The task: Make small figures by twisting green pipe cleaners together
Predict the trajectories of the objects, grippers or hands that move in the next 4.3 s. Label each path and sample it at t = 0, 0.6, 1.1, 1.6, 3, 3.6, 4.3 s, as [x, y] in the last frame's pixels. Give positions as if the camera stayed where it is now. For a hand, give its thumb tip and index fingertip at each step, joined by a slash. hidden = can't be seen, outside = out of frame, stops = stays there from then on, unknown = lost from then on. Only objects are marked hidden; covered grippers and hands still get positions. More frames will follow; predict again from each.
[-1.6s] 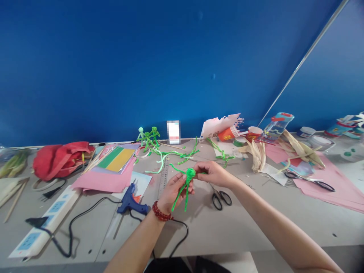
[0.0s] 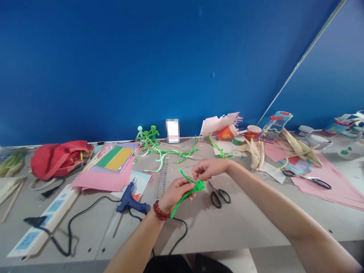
green pipe cleaner figure: [195, 189] [185, 187] [182, 175] [185, 176] stops
left hand: [197, 184]/[195, 188] [191, 178]/[188, 182] [182, 171]/[179, 176] [185, 175]/[182, 172] stops
right hand: [199, 183]/[199, 182] [190, 176]/[189, 180] [191, 177]/[190, 183] [190, 175]/[188, 178] [188, 175]/[187, 174] [188, 174]/[190, 177] [189, 176]/[189, 179]

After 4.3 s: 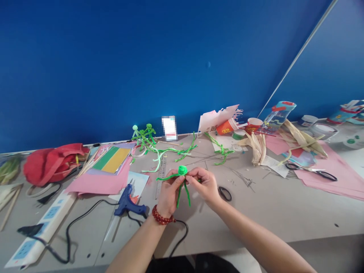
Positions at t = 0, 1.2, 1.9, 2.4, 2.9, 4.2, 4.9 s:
green pipe cleaner figure: [183, 177] [173, 172] [181, 174] [182, 176] [182, 177] [184, 187] [186, 177]
left hand: [185, 176]/[182, 174] [173, 169]/[172, 171] [181, 174]/[179, 172] [181, 174]/[179, 171] [181, 175]/[180, 178] [190, 180]/[188, 180] [186, 177]/[184, 177]
right hand: [187, 176]/[187, 179] [191, 175]/[192, 175] [190, 174]/[189, 177] [190, 174]/[191, 177] [189, 175]/[192, 177] [188, 181]/[192, 187] [189, 177]/[191, 182]

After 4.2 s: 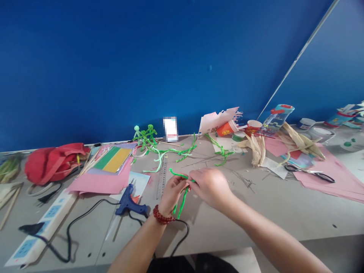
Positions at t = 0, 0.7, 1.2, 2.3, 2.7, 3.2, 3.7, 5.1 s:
green pipe cleaner figure: [185, 187] [187, 177] [187, 177] [183, 174] [182, 173] [184, 175] stops
left hand: [192, 180]/[189, 180] [187, 177]/[185, 177] [188, 175]/[187, 175] [183, 173]/[179, 177] [183, 172]/[180, 175] [184, 174]/[181, 173] [183, 174]/[181, 173] [187, 176]/[185, 173]
right hand: [190, 181]/[193, 186] [191, 176]/[192, 182] [191, 178]/[192, 184] [199, 168]/[200, 171] [192, 173]/[189, 173] [188, 174]/[190, 179] [190, 174]/[191, 179] [192, 171]/[190, 172]

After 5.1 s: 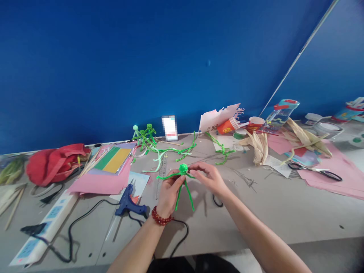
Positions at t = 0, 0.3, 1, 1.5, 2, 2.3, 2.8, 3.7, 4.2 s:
green pipe cleaner figure: [184, 175] [189, 178] [189, 176] [186, 176] [184, 176] [179, 175] [175, 172] [178, 176] [177, 175]
loose bent green pipe cleaner: [190, 148] [190, 148] [190, 148] [190, 148] [190, 148] [190, 148] [190, 148] [190, 148] [182, 154]
left hand: [185, 176]/[183, 174] [191, 182]/[187, 176] [187, 178]/[186, 175] [185, 176]/[183, 173] [184, 176]/[182, 174] [181, 174]/[177, 175] [177, 171]/[173, 172] [178, 174]/[179, 181] [178, 174]/[178, 178]
right hand: [191, 171]/[189, 172] [189, 179]/[189, 175] [189, 175]/[193, 178] [190, 179]/[188, 178] [188, 178]/[190, 182] [193, 168]/[192, 175] [190, 170]/[186, 181] [193, 158]/[192, 160] [187, 150]/[186, 151]

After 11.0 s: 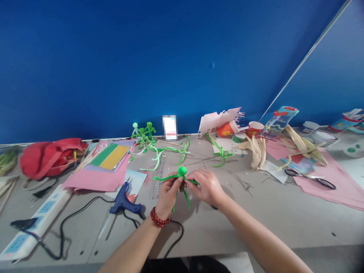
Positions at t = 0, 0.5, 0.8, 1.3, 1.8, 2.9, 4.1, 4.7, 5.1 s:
left hand: [184, 177]/[184, 180] [184, 178]/[185, 179] [183, 178]/[182, 182] [181, 179]/[182, 180] [181, 179]/[182, 179] [182, 178]/[182, 179] [185, 179]/[183, 186] stops

